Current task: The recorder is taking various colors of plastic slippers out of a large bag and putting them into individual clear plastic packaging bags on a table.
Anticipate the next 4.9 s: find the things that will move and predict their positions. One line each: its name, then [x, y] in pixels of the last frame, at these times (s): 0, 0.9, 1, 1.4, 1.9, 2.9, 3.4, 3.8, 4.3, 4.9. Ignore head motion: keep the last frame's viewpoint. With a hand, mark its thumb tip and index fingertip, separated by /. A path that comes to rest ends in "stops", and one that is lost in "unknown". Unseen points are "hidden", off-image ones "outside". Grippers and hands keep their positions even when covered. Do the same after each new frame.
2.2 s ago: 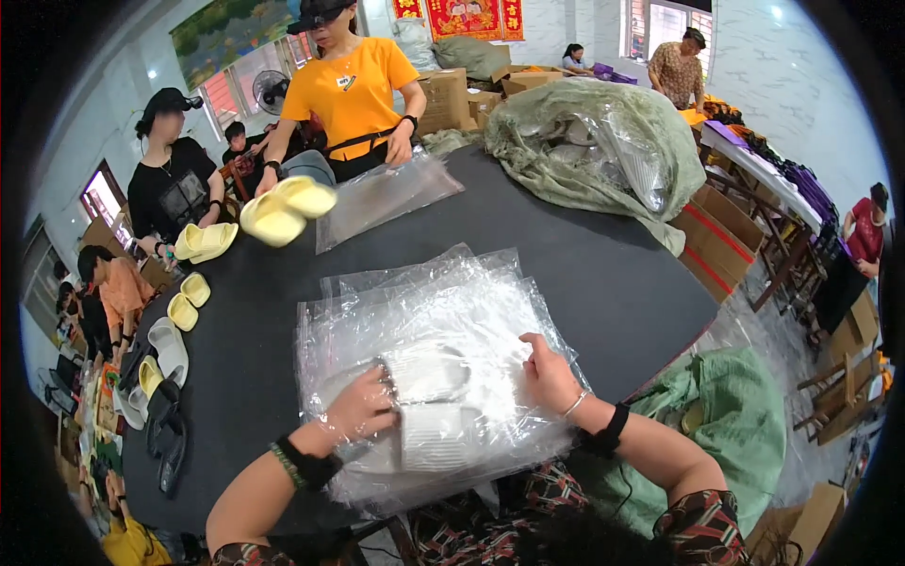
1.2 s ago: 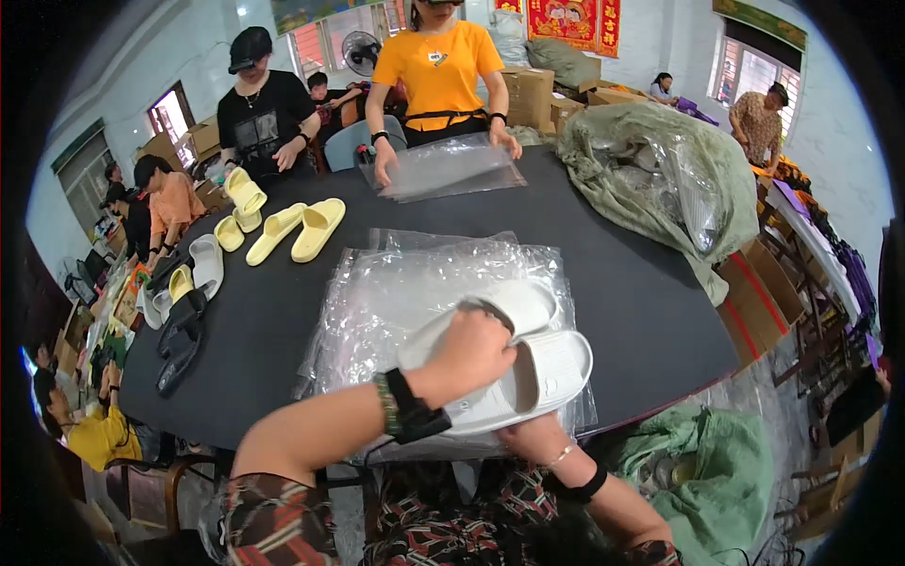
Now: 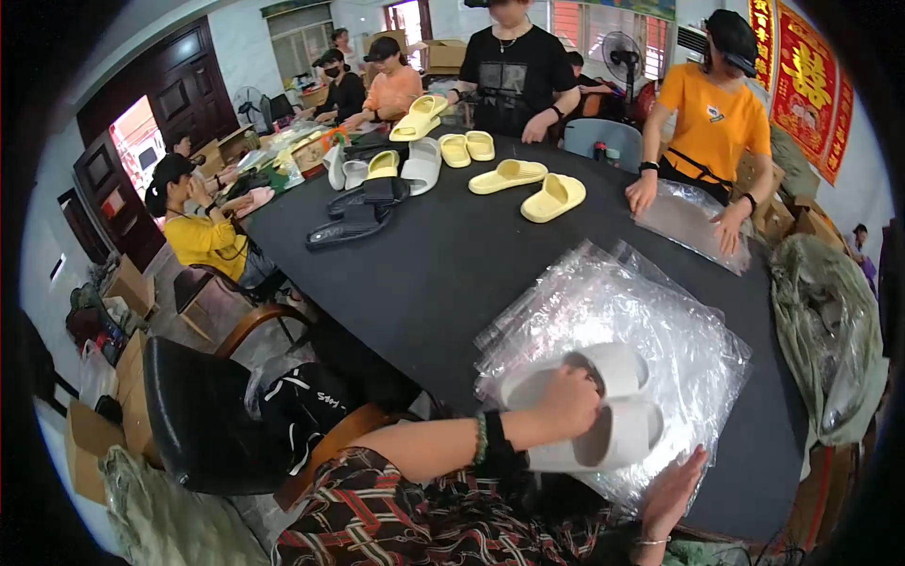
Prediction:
pair of white slippers: [583, 408] [337, 193] stops
left hand: [592, 411]/[584, 407] [473, 241]/[470, 212] [540, 325]/[550, 283] [584, 442]/[610, 405] [582, 443]/[607, 404] [595, 287]/[597, 285] [608, 404]/[636, 366] [554, 442]/[584, 406] [562, 438]/[593, 406] [591, 472]/[612, 442]
right hand: [693, 470]/[705, 452] [681, 483]/[682, 468] [664, 471]/[683, 454] [695, 433]/[711, 408] [717, 384]/[724, 375] [613, 474]/[638, 424] unknown

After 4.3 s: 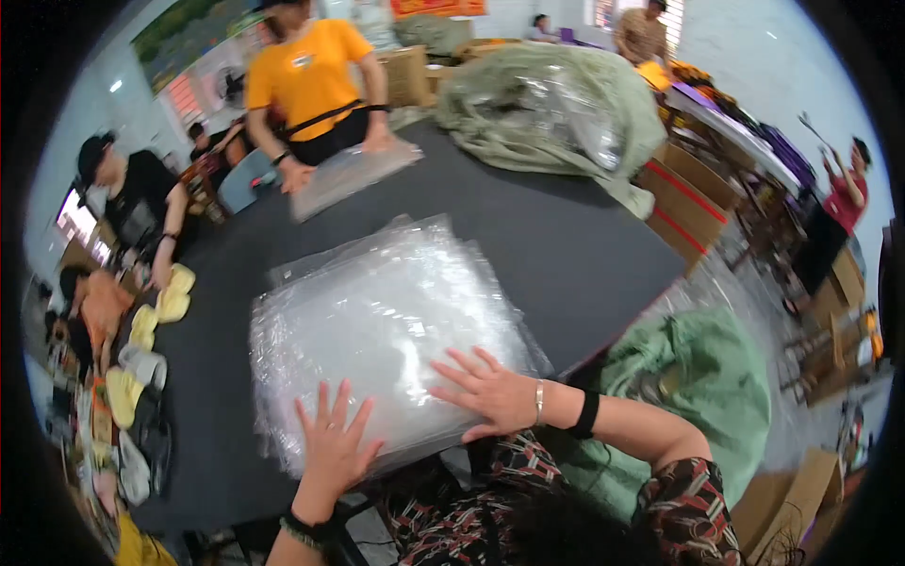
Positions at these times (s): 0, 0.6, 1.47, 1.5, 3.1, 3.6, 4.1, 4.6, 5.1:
pair of black slippers: hidden hidden [680, 463] [680, 463] [745, 324] [611, 134] [414, 243] [338, 364] [338, 364]
clear plastic bag: hidden hidden hidden hidden [757, 325] [625, 144] [416, 260] [331, 375] [331, 375]
green woven sack: [679, 403] [682, 406] [669, 432] [671, 433] [659, 394] stops
left hand: [381, 445]/[367, 404] [433, 437]/[417, 402] unknown
right hand: [463, 433]/[431, 389] [624, 402]/[624, 395] [708, 524]/[719, 521] [707, 523]/[715, 523] [753, 386]/[742, 386] [591, 182]/[579, 192] [440, 198]/[425, 210] [416, 331]/[397, 291] unknown

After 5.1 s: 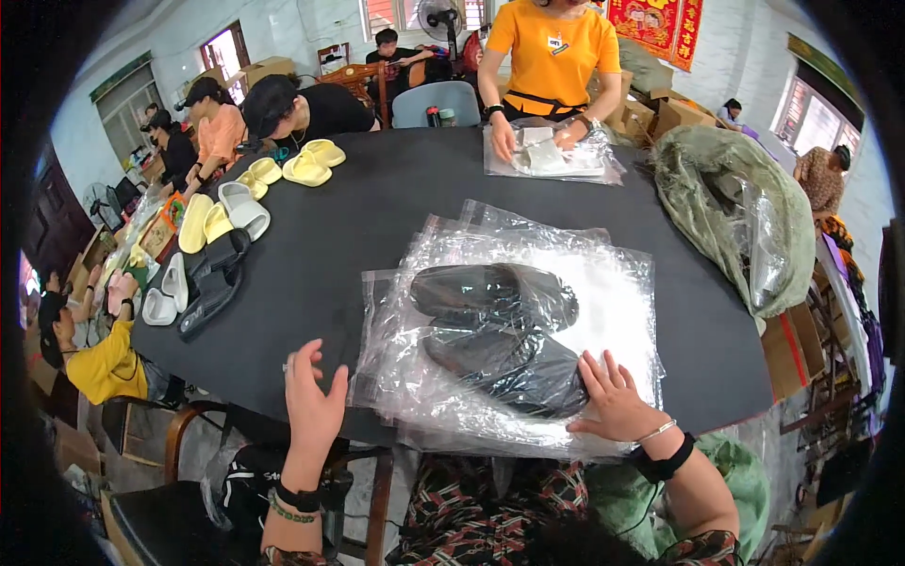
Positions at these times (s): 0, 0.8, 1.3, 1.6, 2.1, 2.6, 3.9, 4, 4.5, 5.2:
pair of black slippers: [498, 337] [498, 337] [525, 321] [528, 324] [540, 317] [516, 325] [405, 198] [563, 245] [531, 269] [507, 363]
clear plastic bag: [481, 344] [481, 344] [504, 328] [507, 329] [520, 324] [520, 334] [526, 351] stops
left hand: [341, 364]/[327, 346] [400, 295]/[392, 274] [377, 294]/[368, 269] [397, 321]/[406, 318] [509, 336]/[521, 298] [487, 328]/[481, 315] [386, 201]/[391, 188] [520, 257]/[515, 247] [526, 270]/[514, 265] [504, 367]/[500, 356]

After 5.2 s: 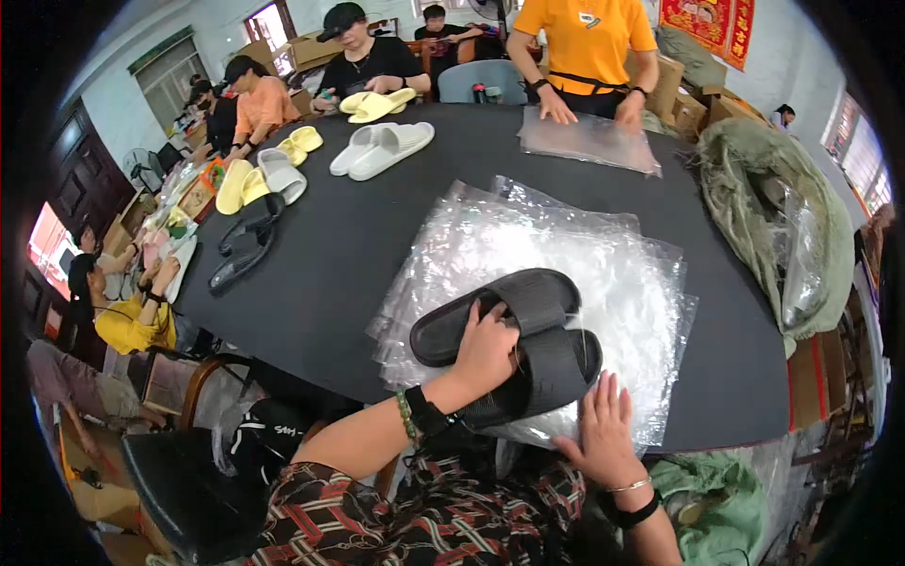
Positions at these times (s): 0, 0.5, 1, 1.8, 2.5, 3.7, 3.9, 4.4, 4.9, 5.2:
pair of black slippers: [509, 344] [390, 328] [402, 316] [522, 355] [441, 298] [250, 234] stops
clear plastic bag: [530, 325] [470, 299] [468, 290] [575, 318] [590, 322] [559, 329] [571, 330] [572, 334] [593, 342] hidden
stack of clear plastic bags: [537, 314] [537, 314] [537, 314] [537, 314] [537, 314] [537, 314] [537, 314] [558, 332] [570, 333] [554, 331]
left hand: [514, 349]/[511, 337] [401, 315]/[402, 299] [403, 321]/[408, 304] [481, 344]/[482, 333] [365, 292]/[370, 288] [431, 269]/[423, 261] [457, 244]/[450, 242] [445, 260]/[437, 256] [503, 287]/[487, 293] [486, 273]/[476, 253]
right hand: [556, 439]/[592, 385] [575, 444]/[593, 384] [542, 334]/[560, 299] [608, 418]/[623, 393] [546, 416]/[592, 357] [644, 383]/[668, 362] [659, 385]/[682, 364] [664, 406]/[673, 411] [681, 407]/[698, 396] [674, 370]/[685, 365]

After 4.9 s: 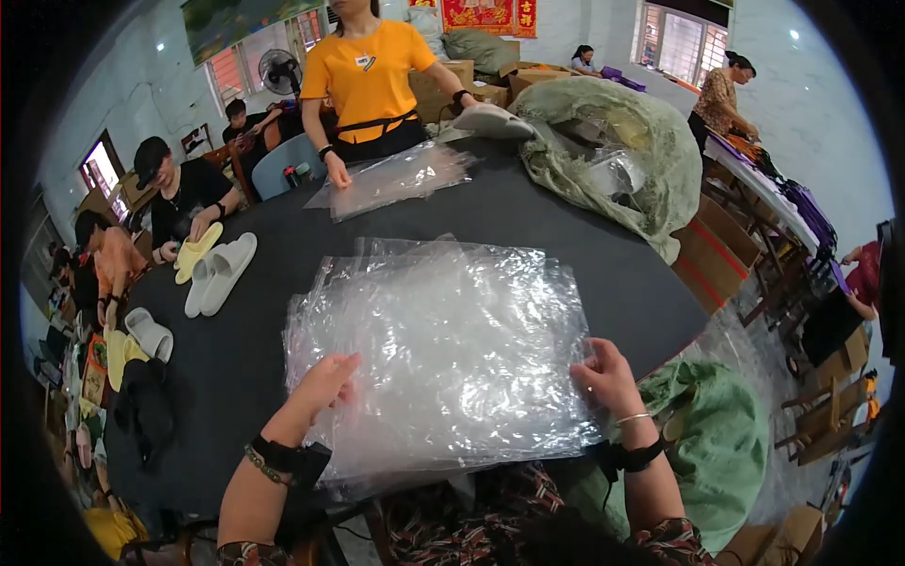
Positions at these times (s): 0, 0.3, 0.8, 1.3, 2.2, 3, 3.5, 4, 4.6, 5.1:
stack of clear plastic bags: [445, 361] [433, 366] [426, 357] [405, 385] [400, 371] [414, 370] [400, 365] [433, 359] [419, 372] [419, 372]
clear plastic bag: hidden hidden hidden hidden hidden hidden hidden [481, 476] [474, 501] [175, 376]
left hand: [355, 358]/[350, 368] [338, 352]/[324, 338] [326, 342]/[309, 326] [271, 422]/[258, 393] [297, 419]/[285, 400] [286, 416]/[307, 411] [269, 394]/[279, 388] [401, 504]/[363, 461] [442, 508]/[463, 492] [83, 420]/[87, 400]
right hand: [576, 367]/[588, 348] [549, 341]/[560, 330] [517, 337]/[539, 296] [472, 387]/[470, 374] [474, 341]/[482, 307] [494, 340]/[513, 308] [447, 313]/[468, 287] [511, 318]/[530, 300] [473, 414]/[457, 366] unknown

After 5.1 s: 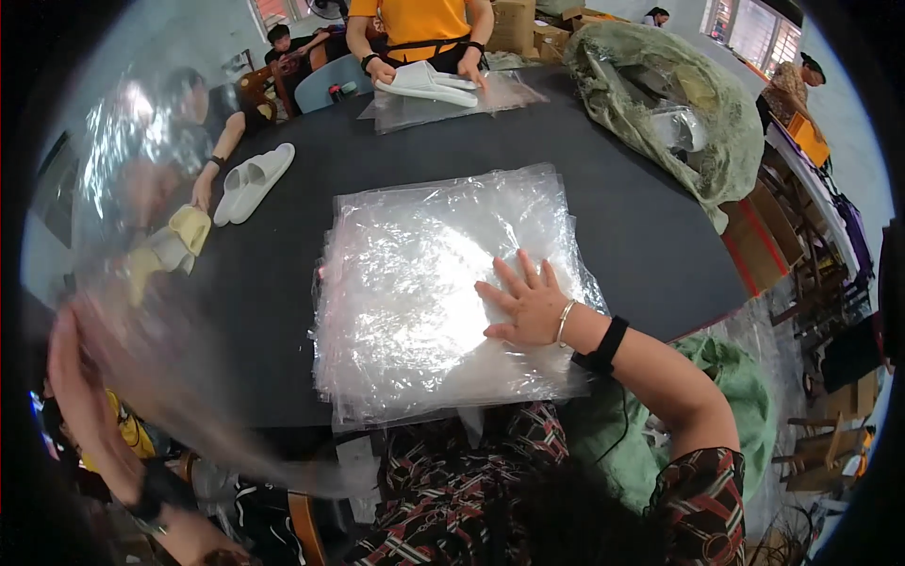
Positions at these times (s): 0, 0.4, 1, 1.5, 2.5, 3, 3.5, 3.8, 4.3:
clear plastic bag: [177, 283] [251, 277] [391, 270] [437, 289] stops

